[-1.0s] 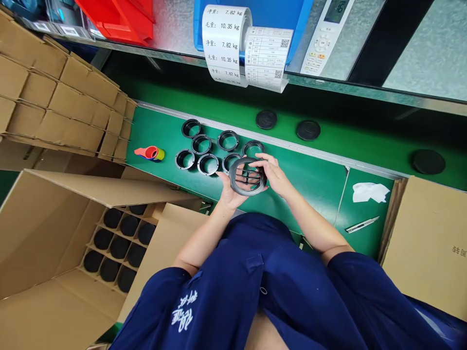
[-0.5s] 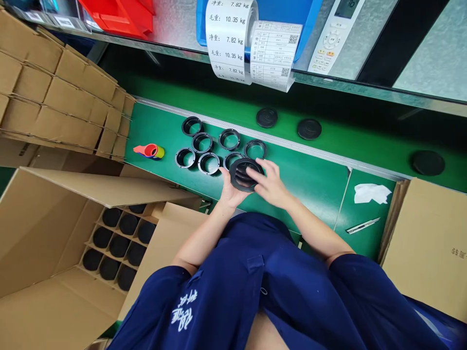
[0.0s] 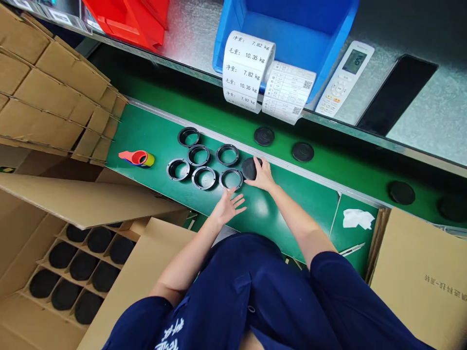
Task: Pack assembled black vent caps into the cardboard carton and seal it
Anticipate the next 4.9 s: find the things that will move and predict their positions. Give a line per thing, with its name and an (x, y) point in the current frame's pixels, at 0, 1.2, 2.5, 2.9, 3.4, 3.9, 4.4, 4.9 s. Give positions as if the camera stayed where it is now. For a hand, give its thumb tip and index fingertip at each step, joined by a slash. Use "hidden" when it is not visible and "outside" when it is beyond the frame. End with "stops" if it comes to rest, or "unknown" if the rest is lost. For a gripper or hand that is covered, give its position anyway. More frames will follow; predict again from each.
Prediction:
black round vent cap: (250, 169) (259, 175) stops
black round vent cap: (264, 136) (246, 144) (229, 212) (228, 194) (226, 177) (234, 182) (247, 196) (247, 196)
black round vent cap: (302, 152) (302, 152) (302, 152) (302, 152) (302, 152) (289, 149) (244, 179) (231, 204)
left hand: (225, 187)/(237, 188) (221, 186)/(228, 185) (213, 201)/(235, 198) (211, 198)/(228, 196) (210, 212)/(215, 213) (238, 187)/(234, 177) (222, 176)/(233, 173) (209, 196)/(225, 187)
right hand: (245, 185)/(252, 159) (250, 144)/(258, 148) (233, 230)/(228, 209) (226, 210)/(226, 182) (217, 186)/(218, 170) (295, 140)/(296, 143) (256, 182)/(262, 185) (240, 205)/(232, 198)

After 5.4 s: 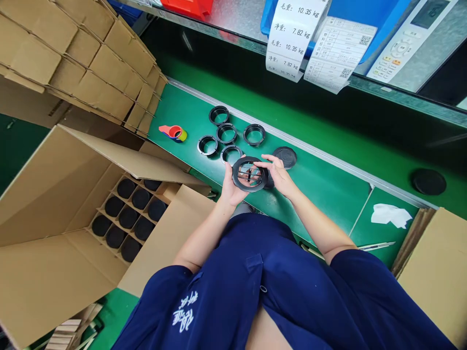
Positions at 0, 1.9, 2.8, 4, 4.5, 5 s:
black round vent cap: (250, 174) (257, 136) stops
black round vent cap: (428, 182) (409, 171) (249, 179) (233, 181) (230, 159) (242, 157)
left hand: (227, 160)/(247, 156) (250, 184)/(253, 182) (234, 168)/(255, 166) (217, 170)/(235, 172) (204, 189)/(213, 188) (243, 166)/(235, 149)
right hand: (273, 164)/(255, 163) (424, 170)/(425, 166) (273, 179)/(261, 176) (230, 194)/(226, 167) (220, 162)/(222, 144) (242, 153)/(246, 144)

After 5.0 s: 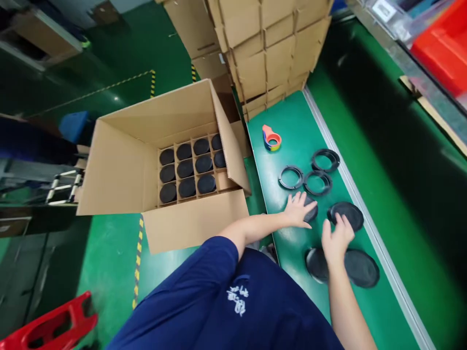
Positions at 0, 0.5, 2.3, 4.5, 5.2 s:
black round vent cap: (308, 208) (240, 210) hidden hidden hidden
flat cardboard sheet: hidden hidden outside (108, 195) (151, 175)
left hand: (310, 227)/(316, 203) (248, 220)/(240, 196) unknown
right hand: (325, 222)/(334, 213) (287, 248)/(284, 243) outside (240, 206)/(251, 182) (231, 176)/(233, 165)

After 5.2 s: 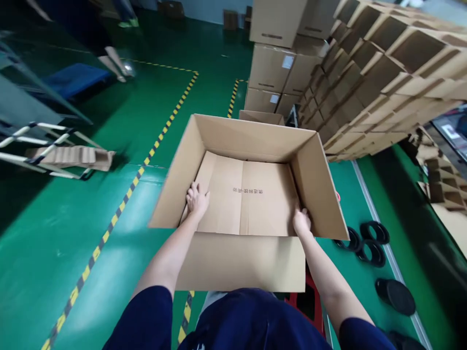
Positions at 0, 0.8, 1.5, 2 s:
left hand: (207, 193)/(199, 185) (212, 191)/(205, 186) (216, 190)/(209, 182) (215, 190)/(208, 182)
right hand: (299, 215)/(298, 204) (285, 190)/(288, 183) (290, 185)/(291, 180) (278, 193)/(285, 187)

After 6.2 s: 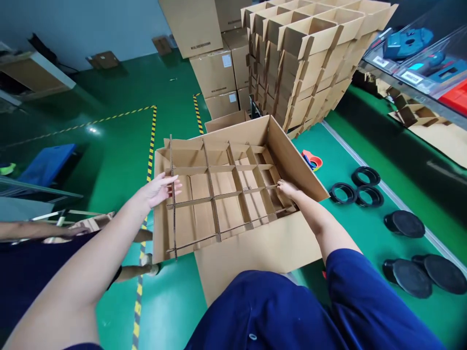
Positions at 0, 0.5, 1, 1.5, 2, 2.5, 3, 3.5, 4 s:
black round vent cap: (445, 274) (445, 274) (445, 274) (445, 274) (435, 264) (345, 227) (273, 197) (213, 172) (215, 176)
black round vent cap: (411, 278) (411, 278) (411, 278) (411, 278) (424, 276) (323, 247) (223, 218) (196, 177) (198, 178)
cardboard grid divider: (223, 194) (239, 193) stops
left hand: (178, 178)/(171, 174) (198, 196)/(189, 195) (242, 234)/(241, 222) (308, 261)/(316, 256) (422, 302)/(427, 270) unknown
right hand: (277, 187)/(277, 190) (279, 185)/(277, 180) (289, 214)/(285, 209) (403, 296)/(396, 282) (425, 275)/(427, 247) unknown

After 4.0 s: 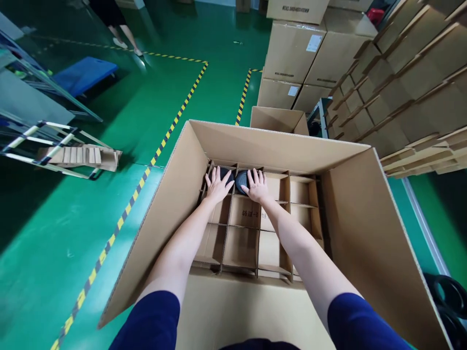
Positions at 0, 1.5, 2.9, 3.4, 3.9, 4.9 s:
black round vent cap: (243, 182) (314, 233) hidden hidden hidden hidden
black round vent cap: (223, 177) (293, 240) hidden hidden hidden hidden
left hand: (232, 182)/(230, 171) outside unknown
right hand: (240, 187)/(249, 171) outside (330, 349)/outside outside outside unknown

